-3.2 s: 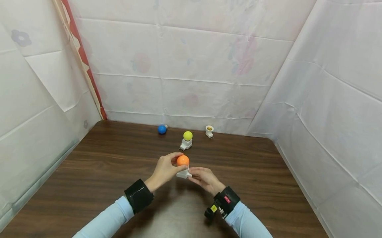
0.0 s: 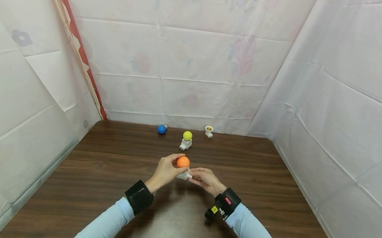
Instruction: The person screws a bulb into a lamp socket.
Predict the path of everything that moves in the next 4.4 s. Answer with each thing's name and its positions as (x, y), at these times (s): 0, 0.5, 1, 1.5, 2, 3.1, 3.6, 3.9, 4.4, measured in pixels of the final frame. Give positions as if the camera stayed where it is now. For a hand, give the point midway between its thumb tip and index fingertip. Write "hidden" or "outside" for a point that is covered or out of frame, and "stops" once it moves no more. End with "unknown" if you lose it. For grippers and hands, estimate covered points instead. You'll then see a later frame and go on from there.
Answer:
orange light bulb: (183, 163) (184, 163) (184, 165) (185, 165) (185, 170) (187, 163) (190, 148) (188, 145) (187, 144)
white plug-in lamp socket: (184, 175) (185, 176) (185, 177) (187, 176) (185, 179) (186, 172) (188, 156) (187, 153) (187, 152)
left hand: (181, 162) (182, 164) (182, 166) (180, 166) (177, 176) (179, 168) (181, 153) (179, 149) (178, 152)
right hand: (184, 172) (185, 173) (184, 174) (185, 173) (184, 178) (184, 173) (185, 157) (184, 154) (187, 154)

